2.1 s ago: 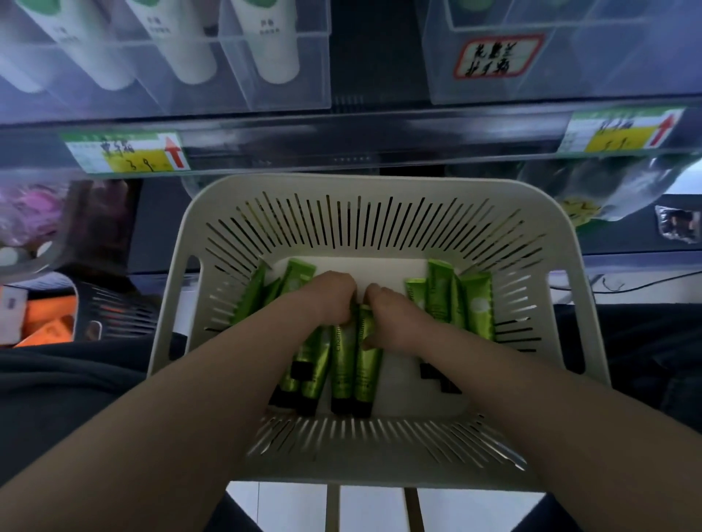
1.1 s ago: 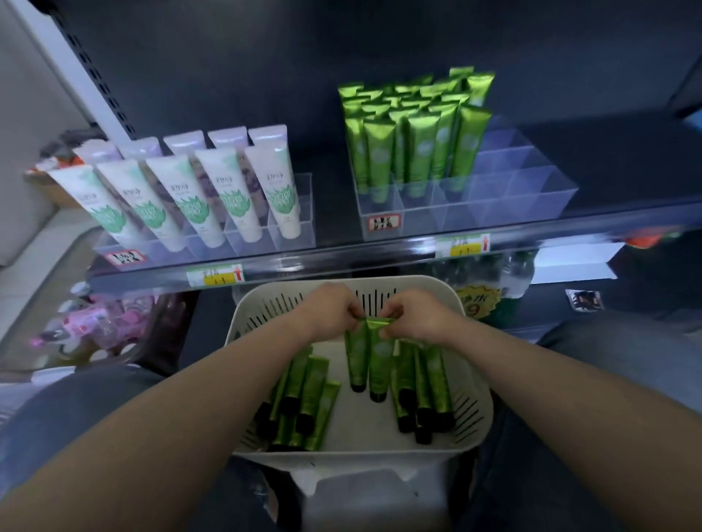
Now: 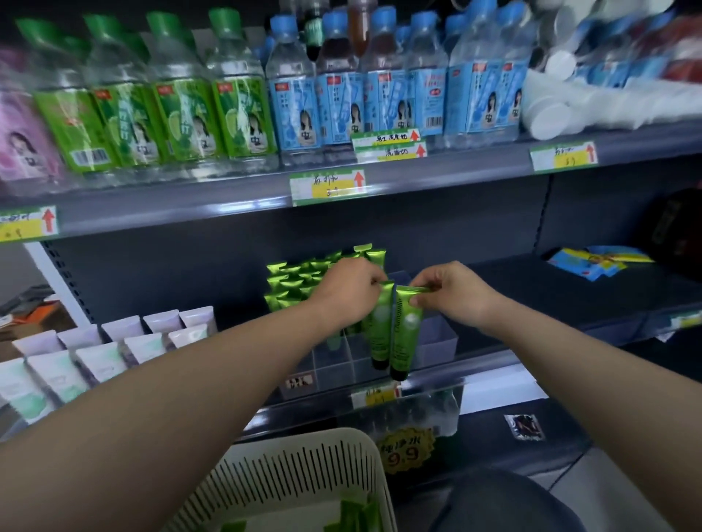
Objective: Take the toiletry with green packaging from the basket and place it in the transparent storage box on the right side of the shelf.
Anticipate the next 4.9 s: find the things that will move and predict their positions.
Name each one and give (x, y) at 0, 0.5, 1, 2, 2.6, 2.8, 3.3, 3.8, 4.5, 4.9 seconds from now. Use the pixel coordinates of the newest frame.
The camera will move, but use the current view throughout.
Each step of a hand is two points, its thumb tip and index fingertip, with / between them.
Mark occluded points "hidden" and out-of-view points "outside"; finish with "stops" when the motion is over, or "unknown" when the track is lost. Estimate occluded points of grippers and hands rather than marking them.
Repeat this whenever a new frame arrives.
green tube with black cap: (380, 327) (392, 275) (379, 263) (370, 278) hidden hidden hidden hidden hidden hidden
green tube with black cap: (405, 331) (414, 279) (397, 267) (384, 284) (381, 279) stops
left hand: (376, 278)/(386, 276) (392, 235)/(397, 237) (377, 234)/(384, 234) (367, 255)/(370, 265) (355, 272)/(360, 246) (348, 280)/(354, 250) (310, 329)/(311, 280) (261, 432)/(255, 374) (238, 518)/(238, 477) outside/(250, 499)
right hand: (410, 302)/(407, 299) (419, 253)/(415, 252) (402, 249)/(398, 248) (393, 265)/(382, 258) (381, 278)/(384, 257) (362, 285)/(371, 259) (319, 325)/(332, 281) (269, 431)/(282, 370) (299, 523)/(309, 478) outside/(336, 495)

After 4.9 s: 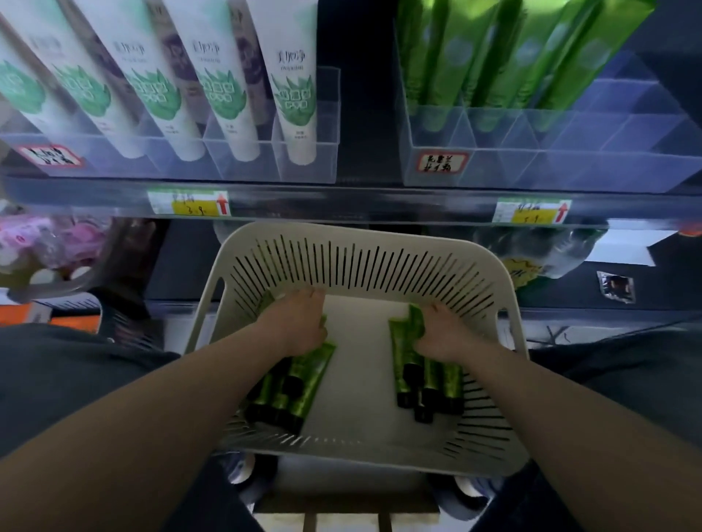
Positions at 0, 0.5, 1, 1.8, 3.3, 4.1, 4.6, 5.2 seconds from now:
green tube with black cap: (298, 371) (298, 371) (298, 371) (300, 363) (482, 265) outside outside (669, 31)
green tube with black cap: (414, 349) (414, 349) (414, 349) (412, 364) (529, 279) outside outside (673, 51)
left hand: (328, 323)/(322, 287) (317, 328)/(312, 311) (318, 324)/(315, 316) (320, 337)/(324, 314) (475, 197)/(481, 196) outside outside outside
right hand: (411, 346)/(412, 305) (411, 339)/(409, 308) (395, 351)/(408, 304) (393, 344)/(398, 313) (551, 214)/(550, 208) outside outside outside

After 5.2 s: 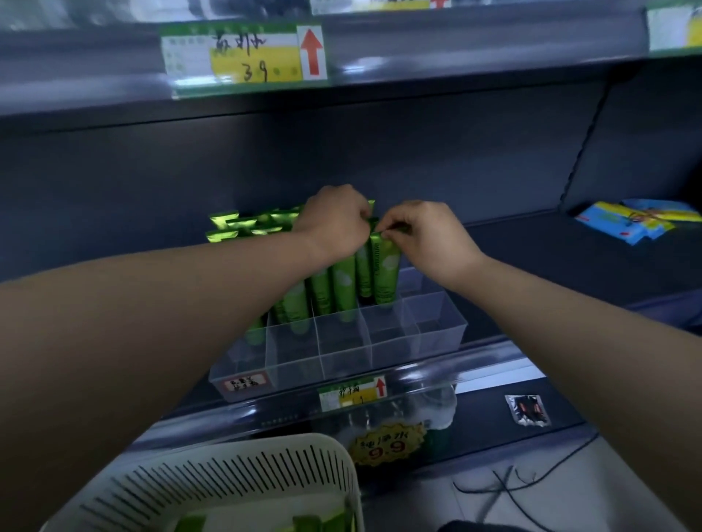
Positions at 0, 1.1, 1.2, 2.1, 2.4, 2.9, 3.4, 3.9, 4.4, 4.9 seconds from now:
left hand: (357, 219)/(369, 222) (347, 243)/(364, 215) (348, 247)/(364, 208) (212, 432)/(198, 321) (177, 528)/(164, 418) outside/(199, 491) outside/(228, 514) outside outside outside
right hand: (388, 232)/(377, 230) (371, 257)/(370, 214) (366, 261)/(370, 210) (207, 435)/(228, 323) (173, 525)/(196, 412) outside/(227, 476) outside/(266, 487) outside/(274, 526) outside outside

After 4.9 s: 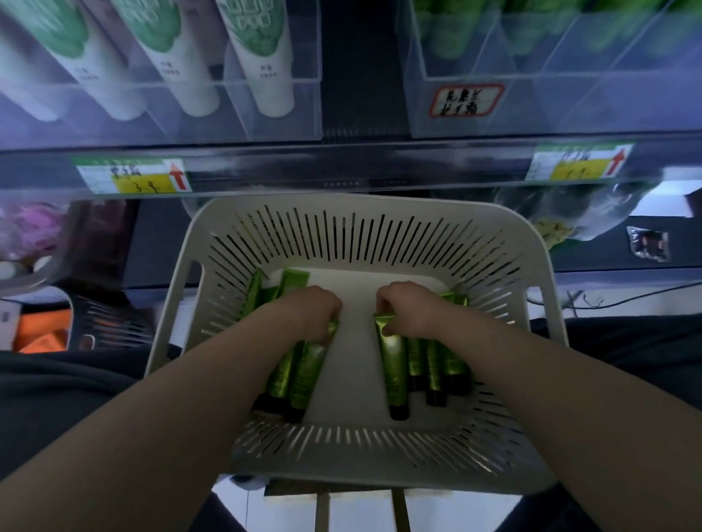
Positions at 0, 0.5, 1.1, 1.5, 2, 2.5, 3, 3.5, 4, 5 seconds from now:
green tube with black cap: (309, 371) (317, 392) (452, 363) outside hidden hidden outside outside outside outside
green tube with black cap: (393, 366) (403, 387) (498, 345) outside outside outside outside outside outside outside
left hand: (326, 339)/(333, 316) (329, 338)/(334, 328) (432, 274)/(427, 257) (693, 134)/(651, 146) outside outside outside outside outside outside
right hand: (381, 329)/(379, 308) (400, 341)/(389, 326) (489, 292)/(488, 266) outside outside outside outside outside outside outside

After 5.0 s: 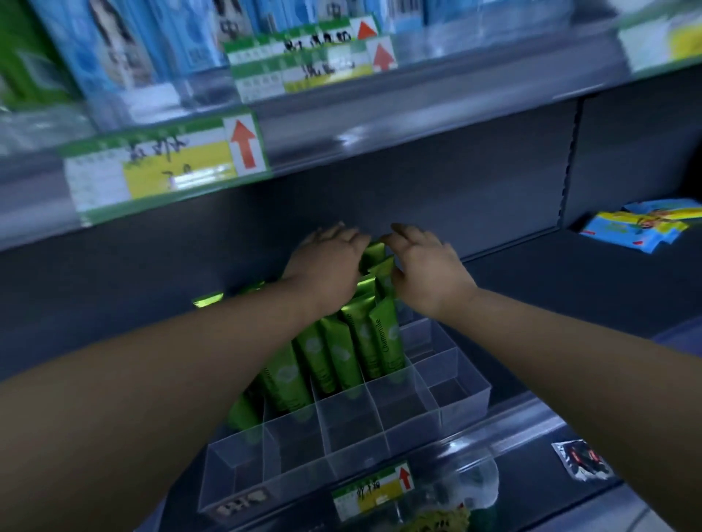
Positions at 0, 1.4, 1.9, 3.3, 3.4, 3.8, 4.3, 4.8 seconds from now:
left hand: (354, 259)/(370, 225) outside outside outside outside outside outside outside
right hand: (394, 267)/(381, 232) outside/(214, 531) outside outside outside outside outside outside

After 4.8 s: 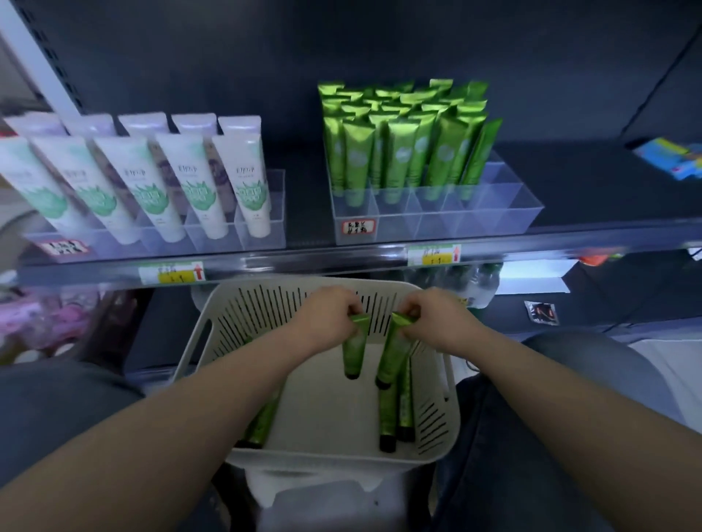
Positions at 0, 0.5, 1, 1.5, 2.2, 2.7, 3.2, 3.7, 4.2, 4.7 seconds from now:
green tube with black cap: (354, 347) (472, 256) (605, 135) (607, 63) (533, 91) (520, 104) hidden hidden hidden hidden
green tube with black cap: (393, 351) (471, 273) (579, 174) (591, 103) (525, 115) (507, 132) (509, 119) stops
left hand: (355, 324)/(363, 318) (444, 235)/(452, 230) (551, 129)/(554, 112) (560, 64)/(563, 54) (503, 96)/(510, 91) (490, 109)/(495, 106) (494, 91)/(501, 86) (514, 98)/(530, 36) (488, 146)/(493, 64) (406, 265)/(395, 194)
right hand: (401, 333)/(394, 322) (473, 256)/(472, 249) (575, 162)/(570, 148) (591, 92)/(586, 80) (532, 105)/(521, 97) (520, 113)/(504, 109) (520, 111)/(517, 81) (518, 108)/(533, 59) (471, 160)/(495, 92) (407, 281)/(422, 217)

